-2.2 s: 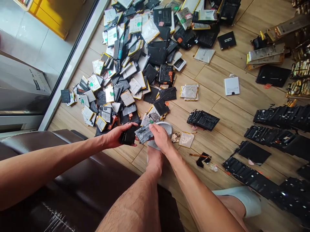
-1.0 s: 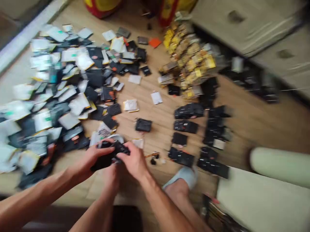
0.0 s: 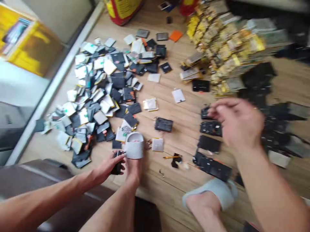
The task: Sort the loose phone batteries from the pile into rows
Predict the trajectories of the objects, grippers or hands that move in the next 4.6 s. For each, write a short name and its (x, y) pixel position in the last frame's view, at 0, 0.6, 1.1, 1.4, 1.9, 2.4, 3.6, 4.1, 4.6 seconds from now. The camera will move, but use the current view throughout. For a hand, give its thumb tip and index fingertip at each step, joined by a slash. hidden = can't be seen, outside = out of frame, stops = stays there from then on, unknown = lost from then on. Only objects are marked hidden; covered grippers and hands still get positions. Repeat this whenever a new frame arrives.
handful of black batteries: (117, 163) (104, 154) (103, 152) (103, 147) (92, 147) (92, 145) (94, 149) (105, 159) (116, 169)
black phone battery: hidden hidden (115, 146) (107, 144) (98, 143) (98, 145) (111, 148) (296, 100) hidden
left hand: (120, 155)/(119, 155) (110, 153)/(109, 148) (106, 154)/(110, 143) (107, 146)/(112, 139) (96, 144)/(103, 137) (94, 144)/(100, 136) (105, 146)/(108, 139) unknown
right hand: (209, 108)/(208, 106) (114, 142)/(110, 134) (113, 140)/(111, 139) (109, 140)/(106, 139) (107, 140)/(106, 139) (101, 144)/(104, 143) (113, 149)/(115, 148) (283, 105)/(283, 110) unknown

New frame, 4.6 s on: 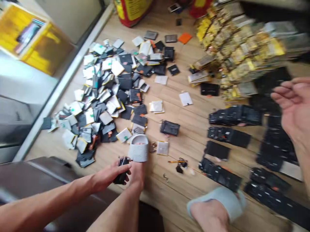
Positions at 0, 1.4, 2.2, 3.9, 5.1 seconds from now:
handful of black batteries: (123, 171) (103, 142) (111, 150) (109, 148) (111, 142)
dark grey phone battery: hidden (124, 138) (128, 142) (137, 144) hidden
left hand: (131, 164)/(130, 167) (107, 141)/(111, 133) (119, 145)/(120, 141) (119, 144)/(115, 139) (114, 136)/(119, 131)

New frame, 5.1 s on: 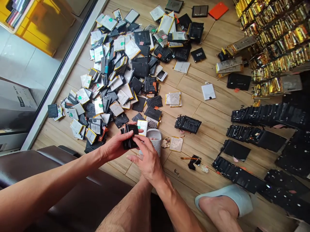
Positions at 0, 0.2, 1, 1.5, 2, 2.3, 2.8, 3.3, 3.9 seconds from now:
handful of black batteries: (129, 137) (130, 140) (118, 138) (124, 136) (125, 136) (122, 136) stops
black phone battery: (138, 118) (138, 118) (136, 119) (146, 116) (126, 133) hidden hidden hidden hidden
black battery with orange tab: (153, 113) (153, 113) (153, 113) (153, 113) (153, 113) (149, 110) (133, 125) (122, 125) hidden
black phone battery: (155, 102) (155, 102) (155, 102) (155, 102) (155, 102) (155, 102) (155, 102) (155, 102) (155, 109)
left hand: (134, 132)/(136, 124) (130, 127)/(137, 127) (125, 133)/(122, 131) (126, 127)/(130, 124) (128, 129)/(130, 123) (127, 131)/(126, 125) (125, 128)/(127, 123) stops
right hand: (130, 152)/(131, 137) (132, 151)/(133, 136) (135, 121)/(136, 115) (149, 124)/(150, 123) (136, 144)/(130, 140) (149, 117)/(154, 110) (141, 129)/(135, 121) (132, 130)/(130, 122) (154, 107)/(154, 108)

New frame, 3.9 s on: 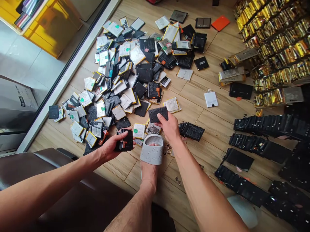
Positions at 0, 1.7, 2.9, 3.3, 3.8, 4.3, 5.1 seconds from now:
handful of black batteries: (124, 140) (133, 143) (141, 148) (139, 147) (153, 148) (176, 159) (172, 158)
plain black battery: hidden hidden hidden hidden (138, 149) (156, 151) hidden
left hand: (128, 133)/(132, 129) (134, 133)/(139, 132) (141, 143)/(141, 139) (136, 134)/(141, 135) (139, 138)/(144, 135) (156, 144)/(158, 139) (174, 160)/(168, 145)

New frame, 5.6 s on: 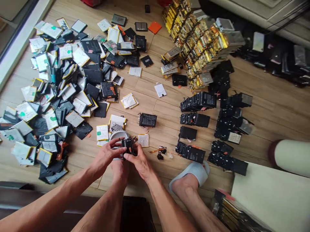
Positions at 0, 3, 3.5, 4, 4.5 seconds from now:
handful of black batteries: (128, 146) (160, 152) (144, 149) (140, 151) (208, 161)
left hand: (129, 147)/(127, 139) (197, 105)/(191, 107) (148, 142)/(144, 141) (147, 148)/(142, 143) (129, 173)/(133, 177)
right hand: (125, 155)/(131, 148) (157, 159)/(160, 154) (143, 155)/(147, 147) (144, 159)/(145, 139) (208, 167)/(209, 153)

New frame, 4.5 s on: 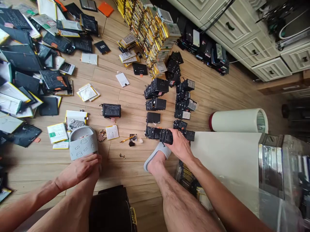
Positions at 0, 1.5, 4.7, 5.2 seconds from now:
handful of black batteries: (167, 137) (160, 135) stops
short stack of black batteries: (111, 110) (113, 111) (137, 107) (137, 107)
left hand: (97, 167)/(102, 169) (108, 107)/(103, 107) unknown
right hand: (167, 141)/(166, 130) (152, 139)/(150, 124) unknown

